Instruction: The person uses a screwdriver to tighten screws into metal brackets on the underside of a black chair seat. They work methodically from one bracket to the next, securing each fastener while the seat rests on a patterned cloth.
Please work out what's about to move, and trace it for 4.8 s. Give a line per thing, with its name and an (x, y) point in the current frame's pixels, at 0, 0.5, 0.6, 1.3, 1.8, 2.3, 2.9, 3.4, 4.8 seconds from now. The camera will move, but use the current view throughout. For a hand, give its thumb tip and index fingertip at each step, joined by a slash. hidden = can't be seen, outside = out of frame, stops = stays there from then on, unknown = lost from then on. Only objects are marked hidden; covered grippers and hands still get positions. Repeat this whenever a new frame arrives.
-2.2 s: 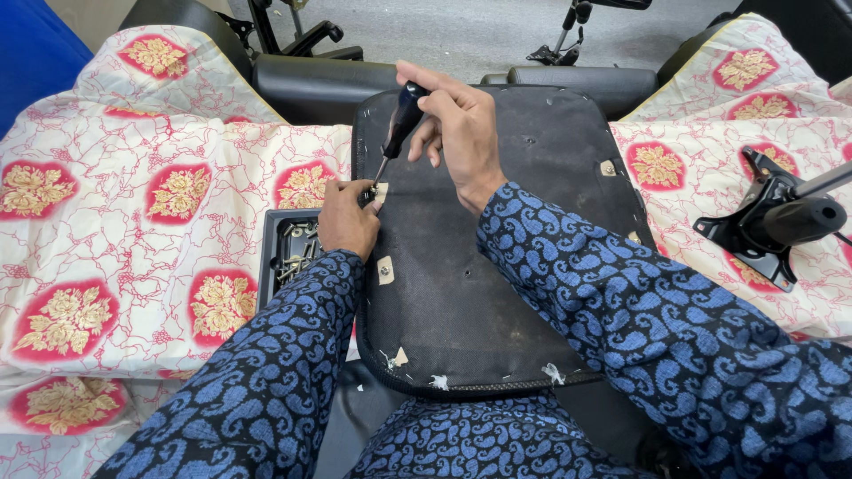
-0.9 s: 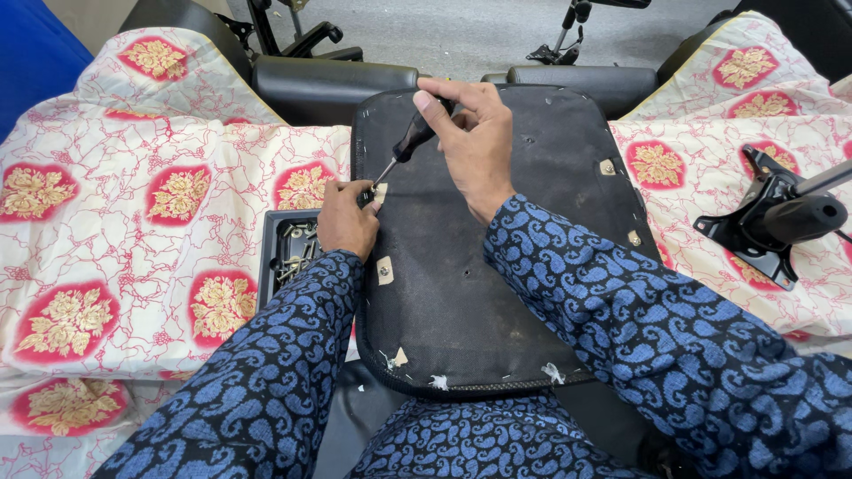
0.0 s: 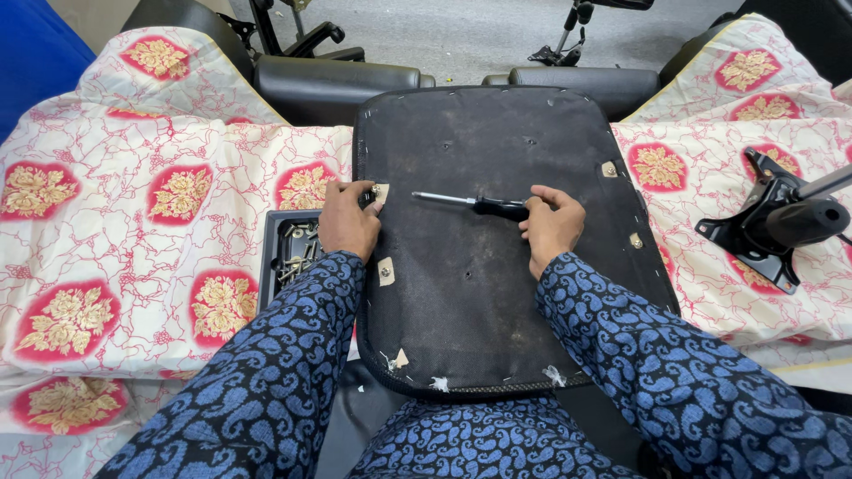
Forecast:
left hand: (379, 204)/(369, 185) (380, 206)/(370, 187) (380, 206)/(371, 188) (380, 204)/(371, 190) (381, 204)/(374, 191) (381, 202)/(375, 195) (365, 190)/(373, 211) (281, 219)/(294, 245) (491, 214)/(484, 197)
right hand: (533, 200)/(533, 189) (389, 177)/(393, 164) (378, 190)/(382, 177) (383, 192)/(378, 183) (390, 192)/(379, 186) (393, 193)/(384, 188) (384, 206)/(381, 187) (401, 238)/(395, 230) (555, 210)/(547, 212)

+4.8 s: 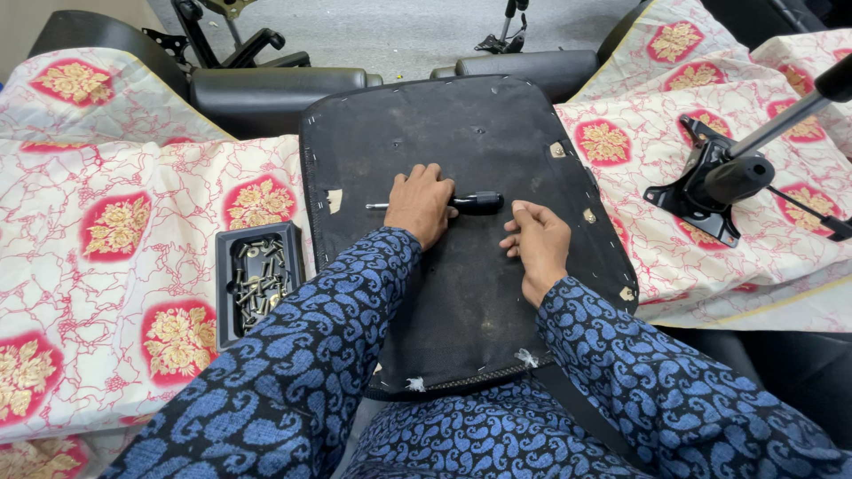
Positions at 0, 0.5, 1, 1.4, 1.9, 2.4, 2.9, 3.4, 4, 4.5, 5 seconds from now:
short black-handled screwdriver: (442, 204) (439, 193) (366, 215) (367, 229) (363, 231) (368, 232) (328, 254) (326, 256) (332, 252) (330, 254) (339, 251)
left hand: (457, 215)/(450, 199) (450, 204)/(444, 184) (372, 237)/(354, 213) (345, 305)/(334, 279) (349, 302)/(338, 276) stops
right hand: (518, 206)/(512, 209) (490, 162)/(494, 150) (353, 195)/(356, 136) (367, 198)/(381, 149) (363, 204)/(375, 153) (367, 205)/(381, 154) (324, 229)/(311, 186) (328, 233)/(311, 196) (333, 205)/(324, 183) (336, 198)/(320, 185) (358, 188)/(333, 175)

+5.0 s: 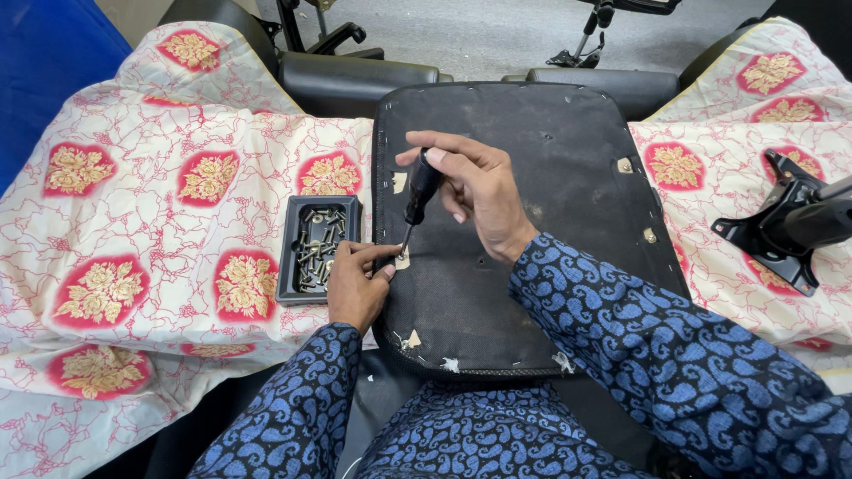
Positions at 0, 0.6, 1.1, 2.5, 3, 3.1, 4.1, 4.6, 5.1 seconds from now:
short black-handled screwdriver: (417, 205) (410, 208) (406, 205) (413, 204) (413, 203) (414, 203) (424, 205) (474, 215) (696, 162)
right hand: (436, 152)/(412, 139) (418, 164)/(399, 146) (412, 152)/(396, 135) (407, 168)/(398, 137) (421, 157)/(411, 140) (415, 159)/(410, 136) (444, 156)/(426, 136) (501, 177)/(502, 159) (711, 196)/(711, 192)

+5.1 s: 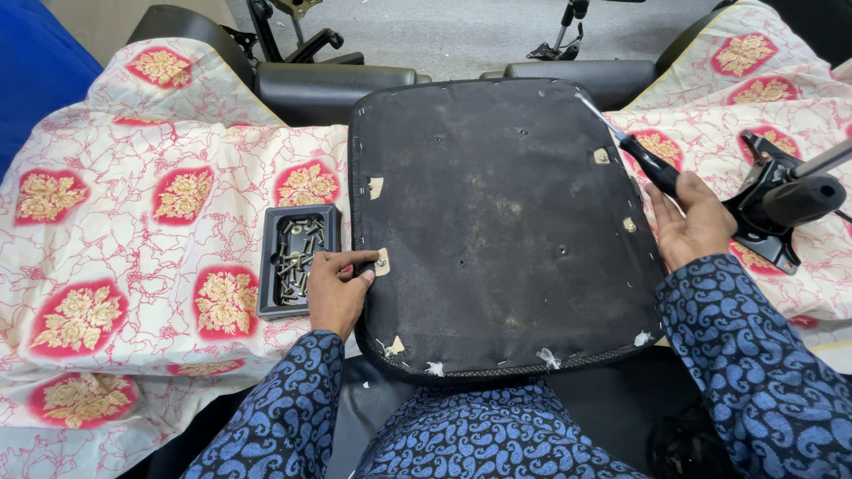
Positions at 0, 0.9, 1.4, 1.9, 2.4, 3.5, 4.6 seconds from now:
short black-handled screwdriver: (632, 146) (670, 199) (668, 209) stops
long black-handled screwdriver: hidden hidden hidden (649, 120) (463, 203) (488, 197) (470, 200)
left hand: (372, 274)/(375, 251) (369, 271)/(374, 251) (388, 236)/(393, 213) (495, 198)/(486, 194) (450, 158)/(480, 174) (384, 200)/(394, 209) (376, 253)/(379, 246)
right hand: (687, 180)/(687, 177) (674, 213)/(688, 212) (632, 192)/(644, 192) (647, 100)/(665, 73) (513, 236)/(497, 214) (559, 192)/(561, 172) (496, 171)/(528, 129)

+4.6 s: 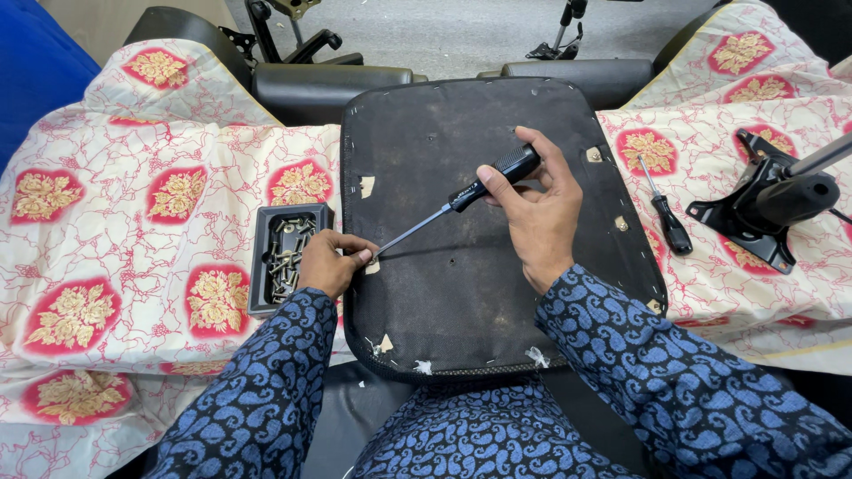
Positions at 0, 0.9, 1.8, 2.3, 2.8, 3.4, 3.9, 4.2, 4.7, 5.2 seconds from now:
long black-handled screwdriver: (459, 201) (459, 204) (353, 194) (350, 190) (354, 184) (361, 180) stops
right hand: (485, 171)/(517, 129) (481, 174)/(513, 135) (322, 168)/(313, 108) (327, 160)/(314, 112) (329, 131)/(315, 95) (349, 115)/(336, 78) (350, 109)/(339, 73) (368, 102)/(339, 78) (361, 104)/(338, 81) (374, 100)/(351, 73)

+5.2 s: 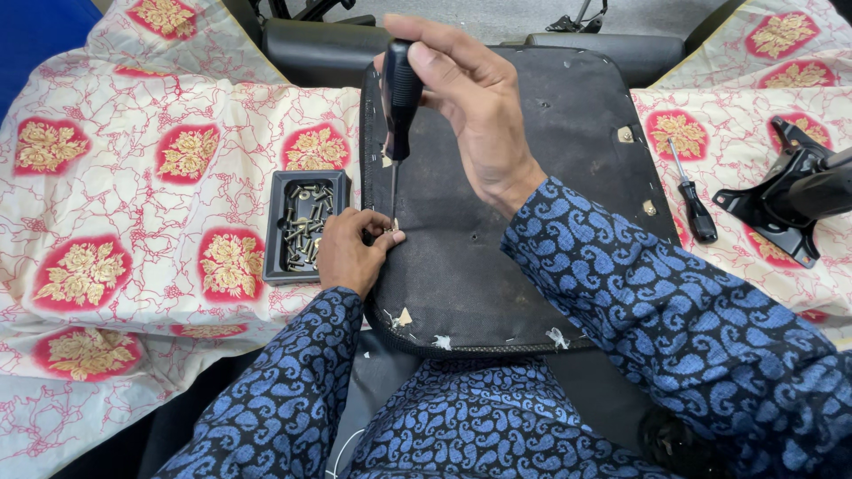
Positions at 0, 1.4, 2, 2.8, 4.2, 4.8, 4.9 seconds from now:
right hand: (423, 62)/(398, 32) (393, 75)/(379, 44) (397, 66)/(385, 35) (401, 72)/(378, 50) (400, 65)/(374, 34) (397, 63)/(377, 37) (416, 59)/(383, 41)

